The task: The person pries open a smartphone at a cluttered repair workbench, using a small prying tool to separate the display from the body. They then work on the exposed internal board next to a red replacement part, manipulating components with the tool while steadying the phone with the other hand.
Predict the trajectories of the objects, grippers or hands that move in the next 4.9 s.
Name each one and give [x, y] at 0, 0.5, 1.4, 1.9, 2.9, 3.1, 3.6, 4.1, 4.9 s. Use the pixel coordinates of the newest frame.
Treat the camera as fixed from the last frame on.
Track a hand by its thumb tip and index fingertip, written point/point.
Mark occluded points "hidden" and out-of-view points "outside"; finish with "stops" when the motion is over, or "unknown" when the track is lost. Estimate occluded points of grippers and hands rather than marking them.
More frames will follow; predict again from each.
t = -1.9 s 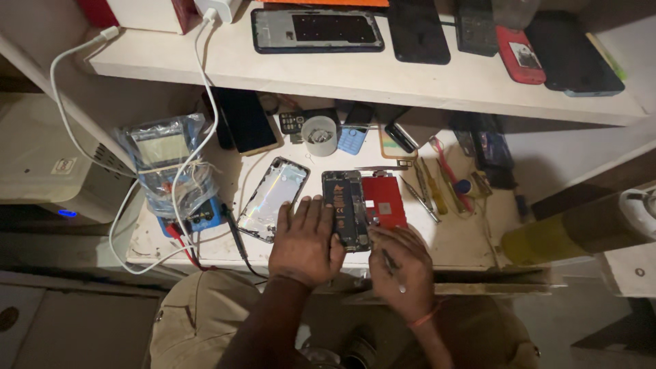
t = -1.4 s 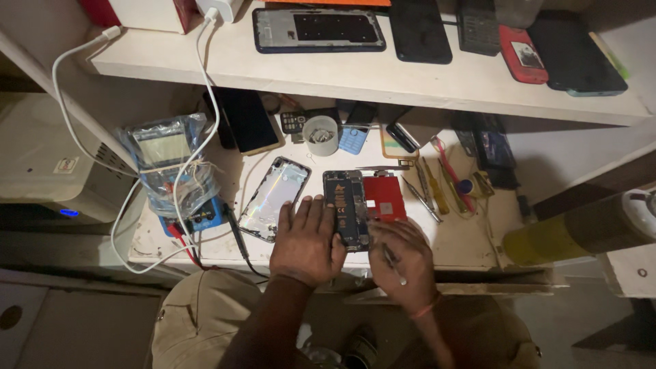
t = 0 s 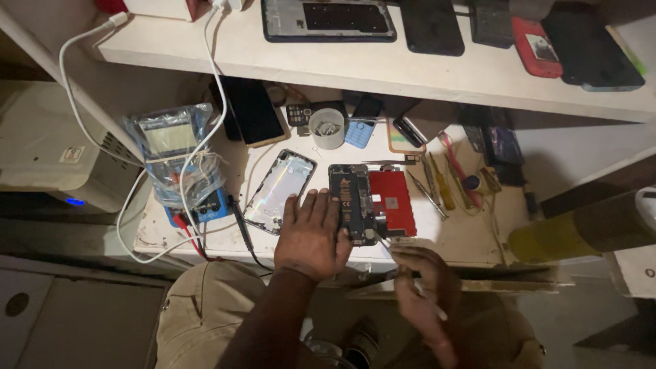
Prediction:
flat metal prying tool: [413, 279] [407, 281] [407, 283] [406, 282] [407, 276] [407, 278] [415, 267] [416, 266] [410, 265]
right hand: [400, 266]/[397, 254] [392, 266]/[388, 251] [394, 266]/[389, 254] [393, 266]/[389, 252] [396, 265]/[393, 250] [395, 262]/[397, 254] [411, 253]/[395, 256] [407, 254]/[393, 258] [411, 260]/[401, 261]

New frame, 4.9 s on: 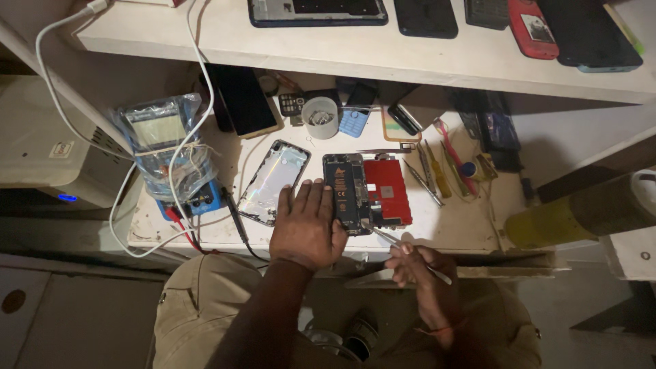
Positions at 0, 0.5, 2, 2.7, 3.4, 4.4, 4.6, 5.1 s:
flat metal prying tool: [408, 253] [409, 252] [382, 259] [378, 258] [377, 256] [425, 226] [425, 206] [406, 194]
right hand: [409, 248]/[398, 250] [408, 246]/[395, 250] [396, 283]/[385, 283] [382, 278]/[373, 283] [383, 284]/[371, 286] [420, 248]/[417, 246] [426, 224]/[429, 231] [437, 193]/[440, 196]

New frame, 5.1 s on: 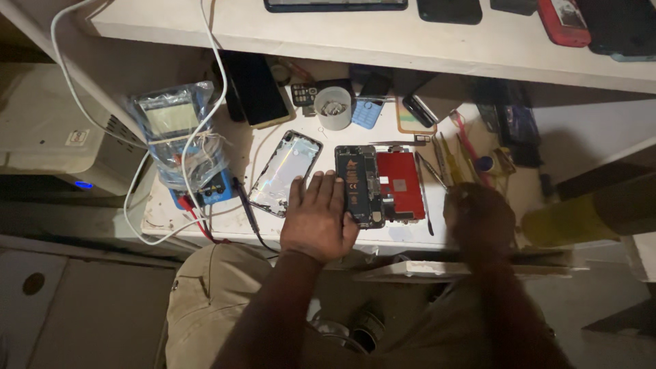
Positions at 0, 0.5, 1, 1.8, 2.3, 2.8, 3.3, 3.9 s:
slim silver screwdriver: [435, 174] [434, 174] [447, 177] [460, 188] [459, 179] [429, 198] [417, 199] [418, 210]
right hand: [451, 188]/[454, 191] [433, 187]/[432, 179] [448, 190]/[459, 182] [481, 202]/[469, 190] [459, 191]/[449, 186] [413, 198]/[416, 194] [407, 209]/[434, 176] [407, 218]/[432, 188]

